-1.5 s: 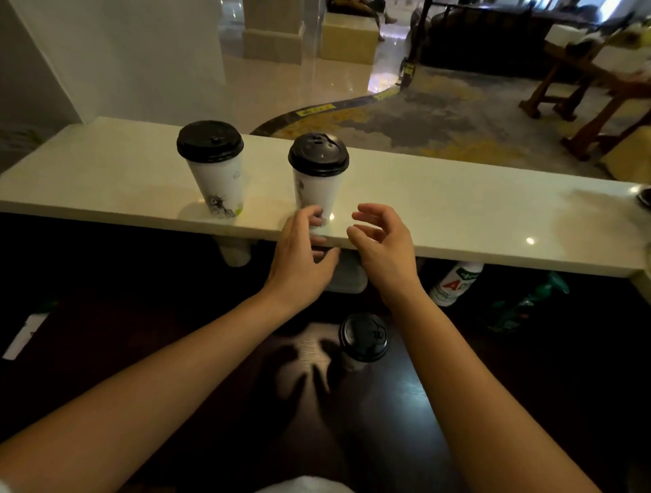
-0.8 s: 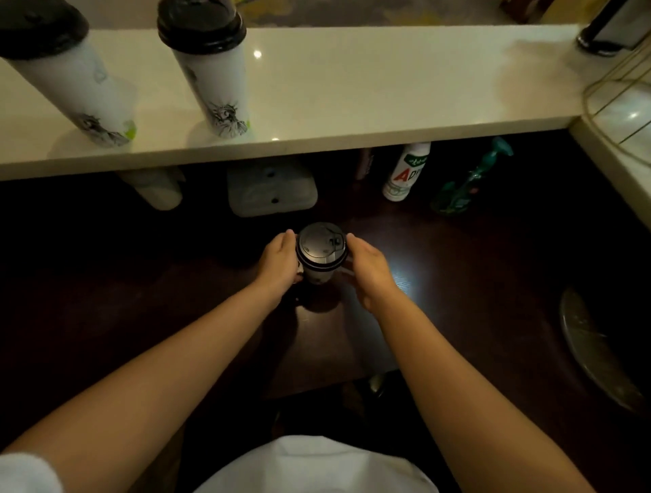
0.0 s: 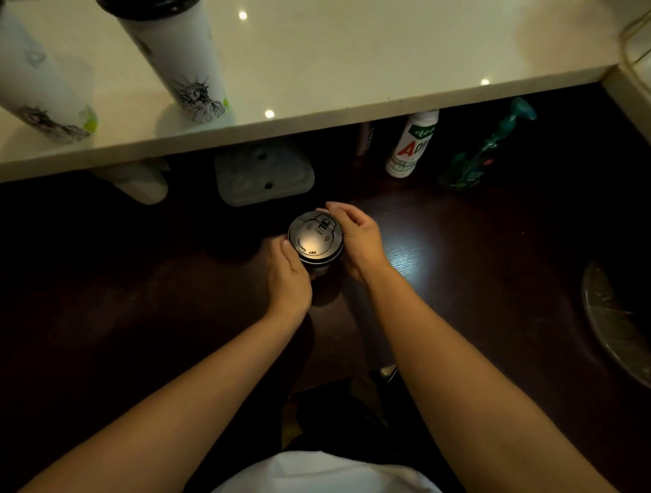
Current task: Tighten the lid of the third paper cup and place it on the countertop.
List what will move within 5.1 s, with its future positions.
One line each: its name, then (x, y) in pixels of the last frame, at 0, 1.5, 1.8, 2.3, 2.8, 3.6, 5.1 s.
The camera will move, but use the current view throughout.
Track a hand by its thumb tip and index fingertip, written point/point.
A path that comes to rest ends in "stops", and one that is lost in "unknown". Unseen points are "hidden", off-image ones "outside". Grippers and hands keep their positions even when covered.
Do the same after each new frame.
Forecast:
white paper cup with black lid and blue base: (316, 243) (308, 254) (300, 259) (306, 262) (315, 259) (265, 228) (256, 231)
left hand: (286, 237)/(295, 239) (270, 241)/(287, 246) (279, 267)/(288, 273) (269, 265)/(268, 272) (329, 256)/(311, 218) (236, 206)/(232, 182) (223, 192)/(234, 231)
right hand: (326, 212)/(323, 208) (330, 229)/(315, 235) (297, 221)/(293, 219) (327, 201)/(310, 212) (298, 297)/(299, 252) (267, 268)/(245, 210) (260, 262)/(249, 202)

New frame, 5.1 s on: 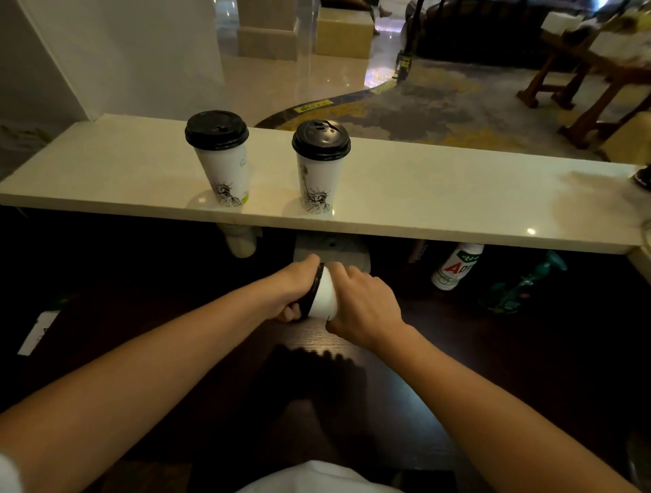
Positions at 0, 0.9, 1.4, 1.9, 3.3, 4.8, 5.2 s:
white paper cup with black lid and blue base: (331, 294) (342, 279) (346, 280) (345, 268) (388, 215) (368, 224) (375, 212)
left hand: (315, 260)/(312, 290) (312, 239)/(337, 248) (307, 299)/(315, 303) (288, 371)/(269, 332) (289, 372)/(270, 332) (364, 266)/(356, 225) (360, 246)/(351, 201)
right hand: (323, 319)/(329, 272) (319, 293)/(344, 251) (324, 297)/(347, 253) (330, 297)/(348, 243) (387, 241)/(360, 195) (343, 247)/(362, 204) (379, 234)/(386, 195)

